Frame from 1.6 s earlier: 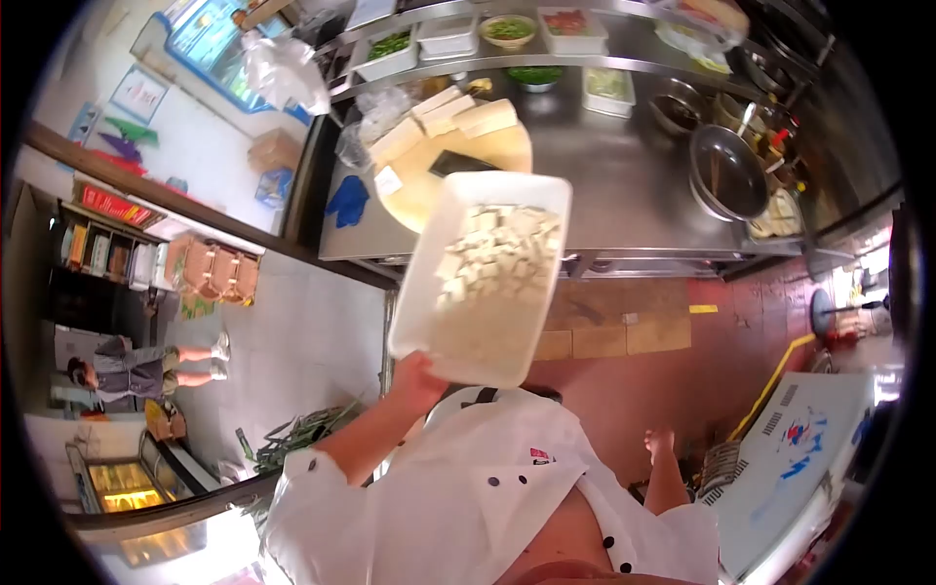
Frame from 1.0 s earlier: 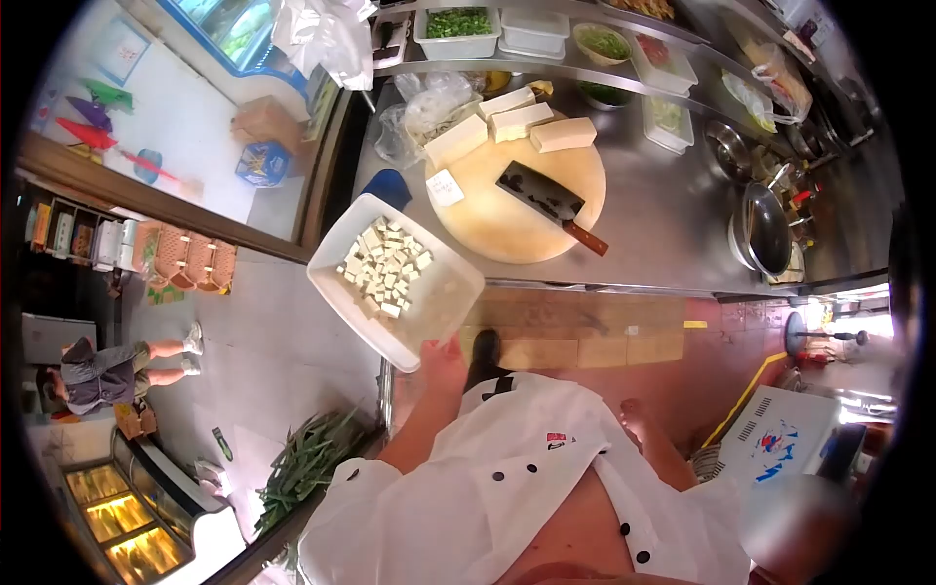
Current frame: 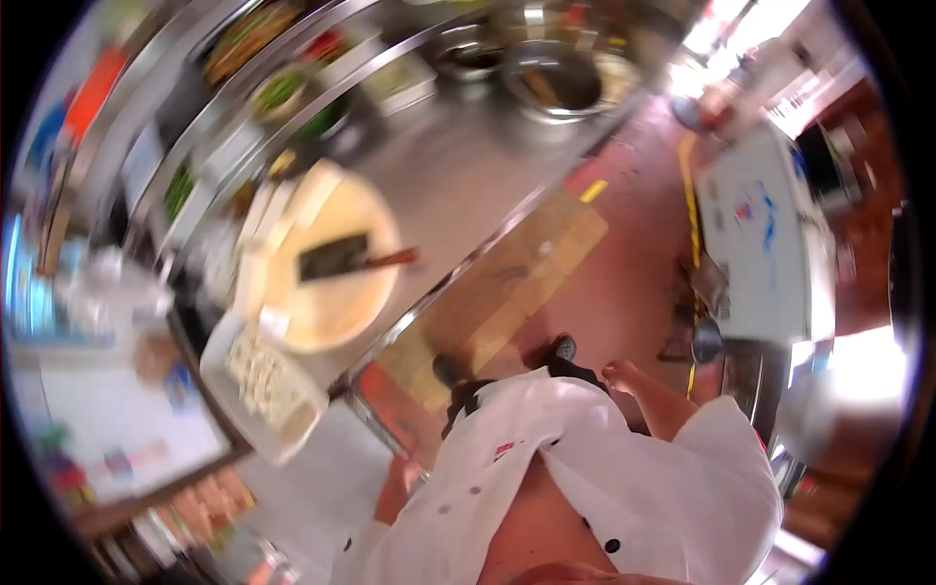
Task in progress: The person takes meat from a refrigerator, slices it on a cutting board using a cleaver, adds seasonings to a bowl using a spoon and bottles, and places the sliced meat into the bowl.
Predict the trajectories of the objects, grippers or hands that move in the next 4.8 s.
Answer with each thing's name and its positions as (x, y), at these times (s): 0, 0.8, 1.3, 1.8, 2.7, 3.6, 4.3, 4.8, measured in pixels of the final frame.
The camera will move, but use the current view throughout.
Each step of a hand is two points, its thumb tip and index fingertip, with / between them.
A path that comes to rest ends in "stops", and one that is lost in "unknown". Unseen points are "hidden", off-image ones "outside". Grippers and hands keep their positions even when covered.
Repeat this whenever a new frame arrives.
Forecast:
stainless steel refrigerator door: hidden (648, 97) (648, 97) (648, 97) (678, 143) (666, 141) stops
left hand: (411, 446)/(414, 450) (586, 258)/(575, 259) (721, 122)/(715, 118) (710, 193)/(702, 196) (725, 138)/(717, 147) (700, 123)/(689, 116) unknown
right hand: (603, 372)/(604, 376) (711, 331)/(708, 336) (750, 213)/(746, 213) (704, 87)/(701, 89) (751, 139)/(747, 141) (725, 10)/(737, 7) unknown

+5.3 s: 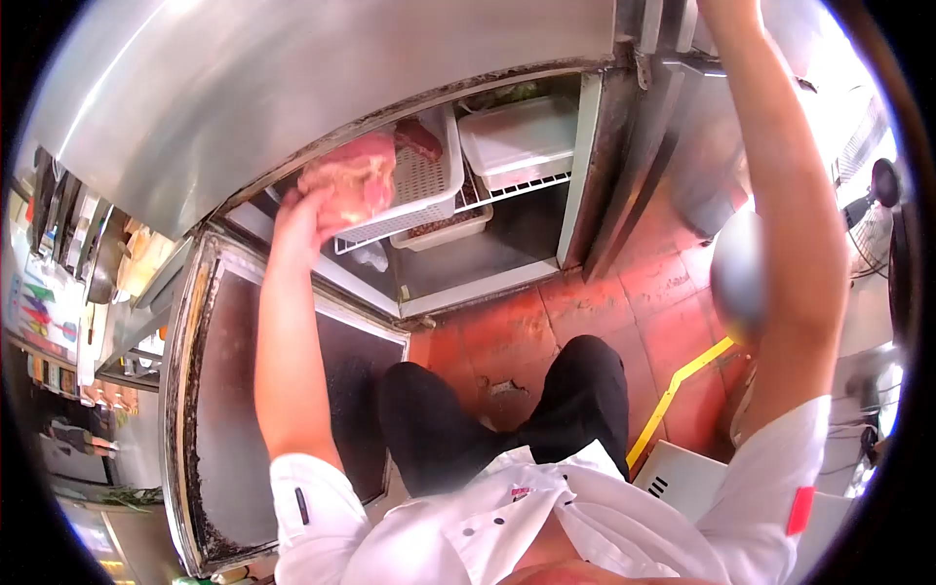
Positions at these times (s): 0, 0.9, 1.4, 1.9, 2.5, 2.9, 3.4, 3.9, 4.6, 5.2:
stainless steel refrigerator door: (271, 398) (271, 398) (271, 398) (271, 398) (219, 411) (245, 414) (260, 381) (260, 381) hidden hidden
white perforated plastic basket: (404, 178) (404, 178) (368, 211) hidden hidden hidden hidden hidden hidden hidden
large chunk of raw meat: (352, 175) (438, 354) (431, 275) (299, 400) hidden hidden (76, 481) (76, 426) (83, 308) (83, 309)
small piece of raw meat: (418, 139) (416, 152) (435, 208) (532, 506) (121, 516) (187, 523) (223, 530) (77, 369) (68, 333) (65, 339)
left hand: (328, 189)/(325, 181) (419, 363)/(409, 346) (407, 283)/(400, 278) (272, 416)/(273, 401) unknown

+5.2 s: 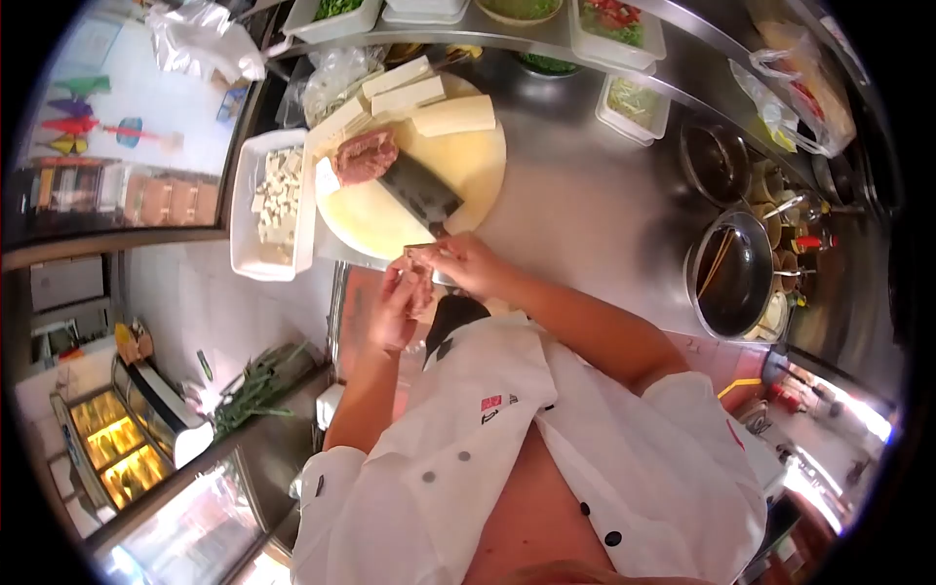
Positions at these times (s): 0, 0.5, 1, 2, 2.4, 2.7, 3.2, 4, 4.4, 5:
small piece of raw meat: (418, 278) (374, 246) (380, 222) (380, 222) (384, 219) (408, 221) (402, 215) stops
cleaver with wooden handle: (420, 192) (421, 190) (459, 217) (480, 230) (460, 218) (441, 210) (397, 200) (397, 199) (373, 191) (397, 199)
left hand: (412, 275)/(415, 259) (379, 254)/(366, 244) (351, 189)/(354, 196) (350, 168)/(342, 164) (384, 224)/(366, 201) (405, 227)/(390, 205) (402, 221)/(395, 205) (402, 217)/(403, 207) stops
right hand: (422, 262)/(422, 258) (442, 252)/(434, 214) (489, 273)/(495, 250) (503, 277)/(512, 276) (491, 264)/(499, 255) (478, 249)/(483, 243) (444, 235)/(449, 226) (449, 241)/(447, 228) (426, 221)/(428, 214) (451, 238)/(452, 229)

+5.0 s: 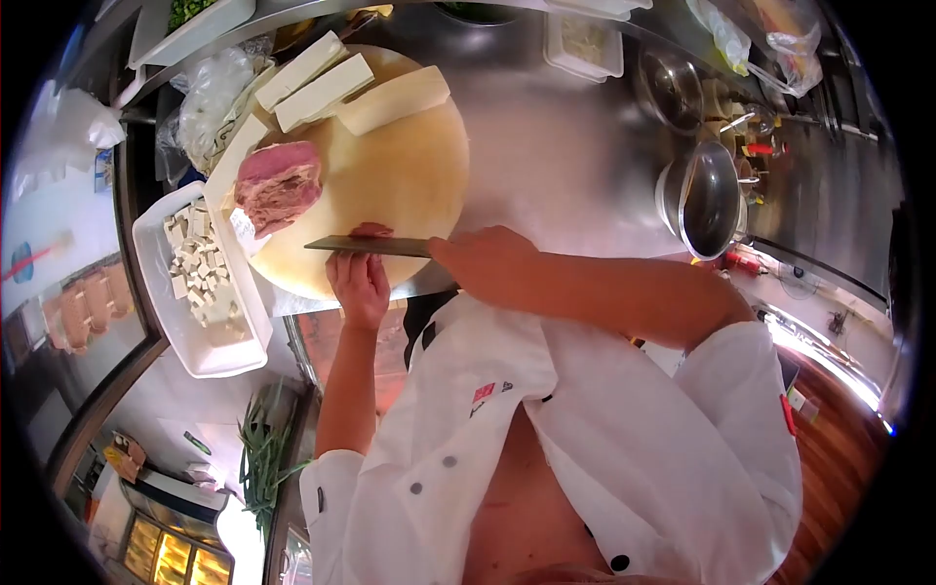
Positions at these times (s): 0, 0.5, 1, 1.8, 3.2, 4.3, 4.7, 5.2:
cleaver with wooden handle: (373, 246) (366, 250) (328, 241) (334, 244) (390, 254) (346, 251) (348, 264) (344, 256)
right hand: (464, 273)/(457, 259) (455, 270)/(447, 257) (410, 249)/(404, 239) (414, 252)/(409, 243) (487, 275)/(472, 263) (429, 261)/(421, 251) (438, 270)/(431, 259) (428, 266)/(414, 253)

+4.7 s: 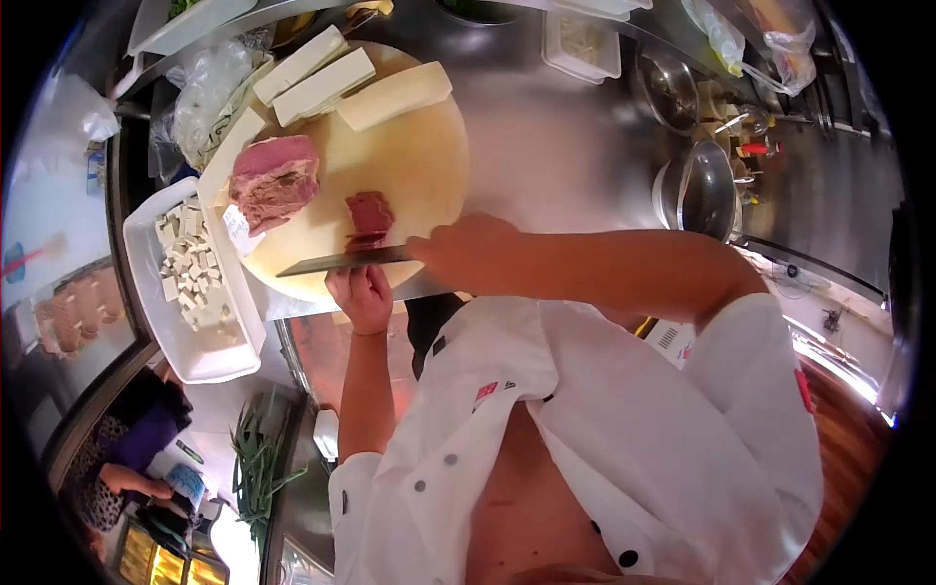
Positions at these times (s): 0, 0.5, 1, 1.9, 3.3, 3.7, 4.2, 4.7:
cleaver with wooden handle: (348, 260) (343, 253) (379, 260) (380, 260) (324, 266) (366, 266) (349, 274) (339, 266)
right hand: (442, 267)/(434, 255) (431, 263)/(416, 250) (481, 273)/(468, 260) (484, 270)/(469, 258) (409, 264)/(403, 254) (468, 276)/(454, 263) (442, 275)/(438, 266) (420, 266)/(417, 257)

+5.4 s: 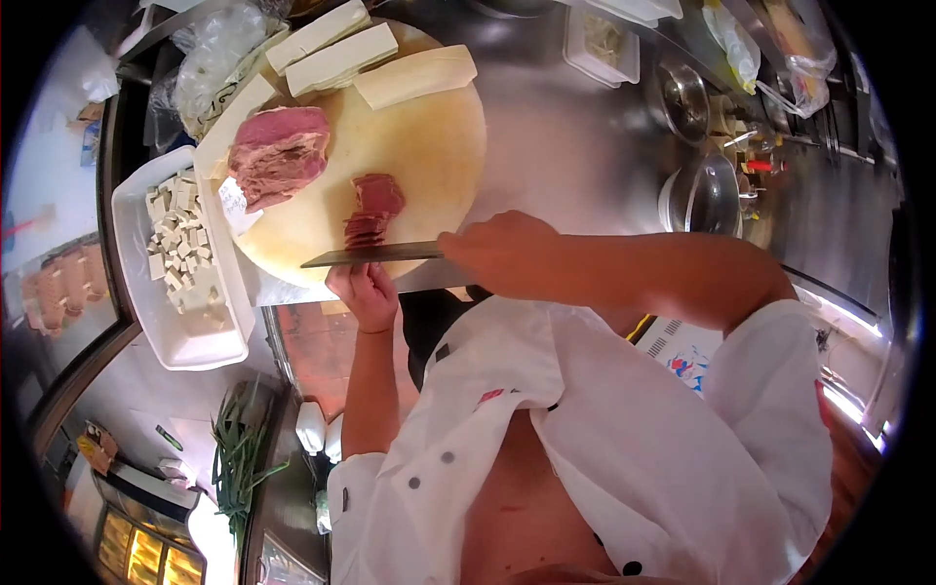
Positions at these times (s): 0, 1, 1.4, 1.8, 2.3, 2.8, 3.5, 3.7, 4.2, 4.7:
cleaver with wooden handle: (376, 254) (371, 255) (326, 263) (390, 261) (331, 260) (376, 265) (379, 271) (368, 268) (348, 274) (325, 274)
right hand: (476, 270)/(469, 257) (471, 266)/(458, 253) (420, 257)/(413, 246) (502, 271)/(487, 256) (415, 256)/(416, 246) (480, 276)/(469, 261) (488, 278)/(476, 266) (473, 276)/(461, 263) (442, 275)/(438, 265) (411, 271)/(409, 262)

